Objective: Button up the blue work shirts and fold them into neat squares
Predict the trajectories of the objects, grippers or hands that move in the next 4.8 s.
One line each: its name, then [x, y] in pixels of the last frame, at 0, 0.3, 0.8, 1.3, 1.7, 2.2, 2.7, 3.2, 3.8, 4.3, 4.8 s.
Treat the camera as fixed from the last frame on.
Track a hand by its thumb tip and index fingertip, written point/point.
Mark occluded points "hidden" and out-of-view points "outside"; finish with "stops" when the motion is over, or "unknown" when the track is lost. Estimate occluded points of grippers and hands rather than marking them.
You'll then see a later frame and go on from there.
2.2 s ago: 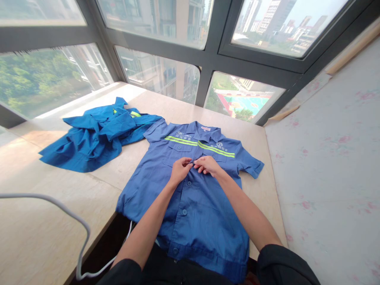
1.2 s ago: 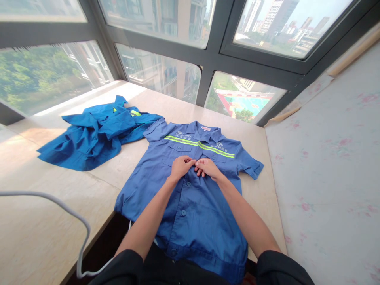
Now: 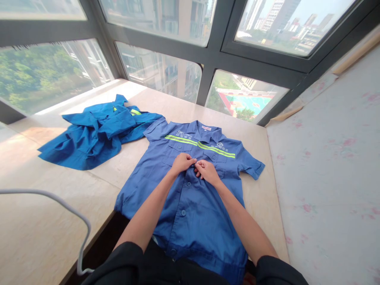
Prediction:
left hand: [195, 160]/[191, 166] [195, 159]/[191, 165] [193, 158]/[190, 162] [192, 162]/[192, 159] [187, 164]/[184, 153] [178, 162]/[173, 150] [159, 160]/[152, 150] [157, 162]/[151, 152] [157, 162]/[151, 152] [202, 172]/[199, 158] [202, 172]/[199, 159]
right hand: [194, 165]/[195, 168] [195, 164]/[196, 168] [196, 163]/[197, 165] [198, 161]/[198, 163] [202, 170]/[204, 159] [211, 174]/[216, 162] [221, 175]/[225, 164] [223, 177]/[227, 166] [223, 178]/[228, 167] [209, 163]/[208, 154] [204, 154]/[205, 146]

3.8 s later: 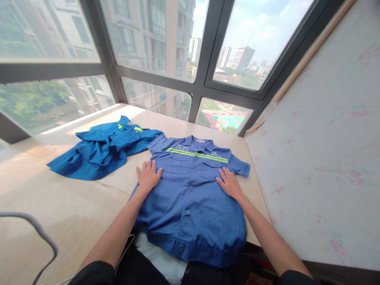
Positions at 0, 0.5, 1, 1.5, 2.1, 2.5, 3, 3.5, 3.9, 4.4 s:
blue short-sleeved work shirt with reflective stripe: [190, 197] [190, 193] [190, 191] [190, 191] [191, 189] [193, 182] [193, 180] stops
left hand: [161, 170]/[154, 162] [199, 175]/[196, 164] [199, 175]/[196, 165] [199, 175]/[196, 165] [199, 170]/[195, 163] [193, 157]/[193, 156] [195, 158]/[196, 161] [194, 158]/[195, 160] [196, 157]/[197, 158] [198, 154]/[198, 156]
right hand: [217, 179]/[220, 170] [205, 167]/[202, 160] [200, 161]/[199, 155] unknown

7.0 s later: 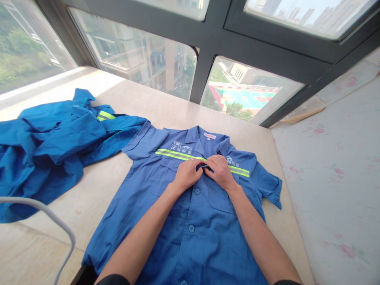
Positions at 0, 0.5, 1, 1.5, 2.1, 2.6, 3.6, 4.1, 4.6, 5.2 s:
left hand: [200, 169]/[206, 164] [199, 167]/[205, 163] [198, 167]/[204, 161] [201, 167]/[202, 165] [199, 168]/[203, 166] [198, 167]/[203, 164] [198, 167]/[202, 164] [199, 165]/[201, 165] [199, 163]/[202, 163] [198, 161]/[201, 163]
right hand: [204, 167]/[201, 164] [205, 167]/[201, 164] [205, 166]/[202, 166] [205, 166]/[201, 165] [204, 165]/[200, 164] [205, 164]/[201, 164] [206, 162]/[204, 159] [206, 161]/[209, 159] [205, 163]/[204, 165] [201, 164]/[203, 166]

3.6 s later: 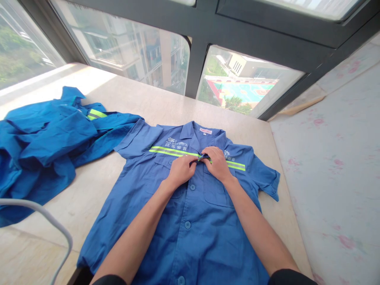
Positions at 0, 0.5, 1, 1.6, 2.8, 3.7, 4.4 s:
left hand: [194, 163]/[199, 161] [195, 162]/[198, 161] [195, 159]/[198, 159] [194, 158]/[197, 160] [195, 156]/[194, 165] [193, 155]/[194, 158] [193, 157]/[193, 154]
right hand: [203, 158]/[201, 155] [203, 157]/[205, 155] [201, 159]/[201, 161] [198, 161]/[200, 162] [197, 160]/[198, 162] [196, 162]/[198, 165] [196, 159]/[198, 155]

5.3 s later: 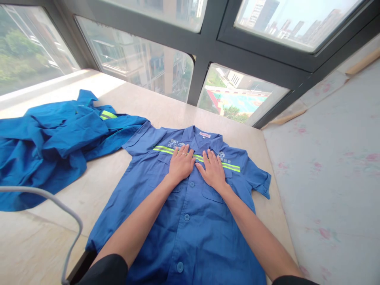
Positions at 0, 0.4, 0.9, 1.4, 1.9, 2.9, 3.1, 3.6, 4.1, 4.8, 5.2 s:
blue short-sleeved work shirt with reflective stripe: [189, 202] [188, 207] [188, 208] [187, 207] [185, 205] [185, 195] [184, 195] [188, 194] [187, 195] [184, 197] [185, 190]
left hand: [195, 159]/[194, 151] [190, 162]/[187, 150] [160, 160]/[154, 147] [151, 153]/[142, 143] [150, 149]/[144, 142] [126, 106]/[123, 112] [130, 114]/[125, 117] [164, 136]/[166, 126] [157, 135]/[152, 127] [166, 134]/[162, 125] [217, 138]/[213, 134]
right hand: [197, 164]/[203, 152] [200, 164]/[205, 152] [216, 163]/[220, 154] [228, 164]/[231, 155] [232, 162]/[236, 154] [229, 158]/[233, 150] [228, 155]/[232, 148] [229, 154]/[231, 147] [230, 156]/[235, 148] [231, 159]/[236, 151] [219, 149]/[225, 139]

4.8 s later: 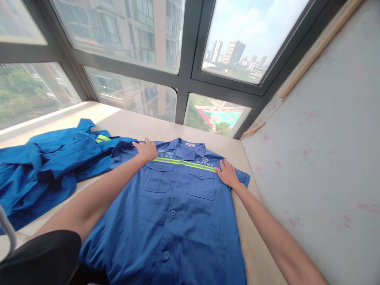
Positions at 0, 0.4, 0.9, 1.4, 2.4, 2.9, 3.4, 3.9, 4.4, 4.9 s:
blue short-sleeved work shirt with reflective stripe: [174, 209] [175, 202] [174, 198] [177, 200] [179, 197] [179, 198] [176, 198] [176, 197] stops
left hand: [155, 151]/[152, 143] [201, 150]/[197, 147] [198, 142]/[196, 143] [202, 151]/[201, 145] [197, 156]/[196, 154] [196, 155]/[193, 156] [193, 145]/[187, 148] [191, 147]/[197, 143] [195, 145]/[194, 146] [193, 139]/[192, 137]
right hand: [215, 168]/[220, 161] [203, 159]/[208, 151] [209, 165]/[217, 158] [212, 165]/[220, 159] [204, 148]/[204, 148] [200, 149]/[201, 146] [203, 147]/[204, 149] [201, 141]/[202, 141] [203, 148]/[204, 145] [219, 151]/[216, 152]

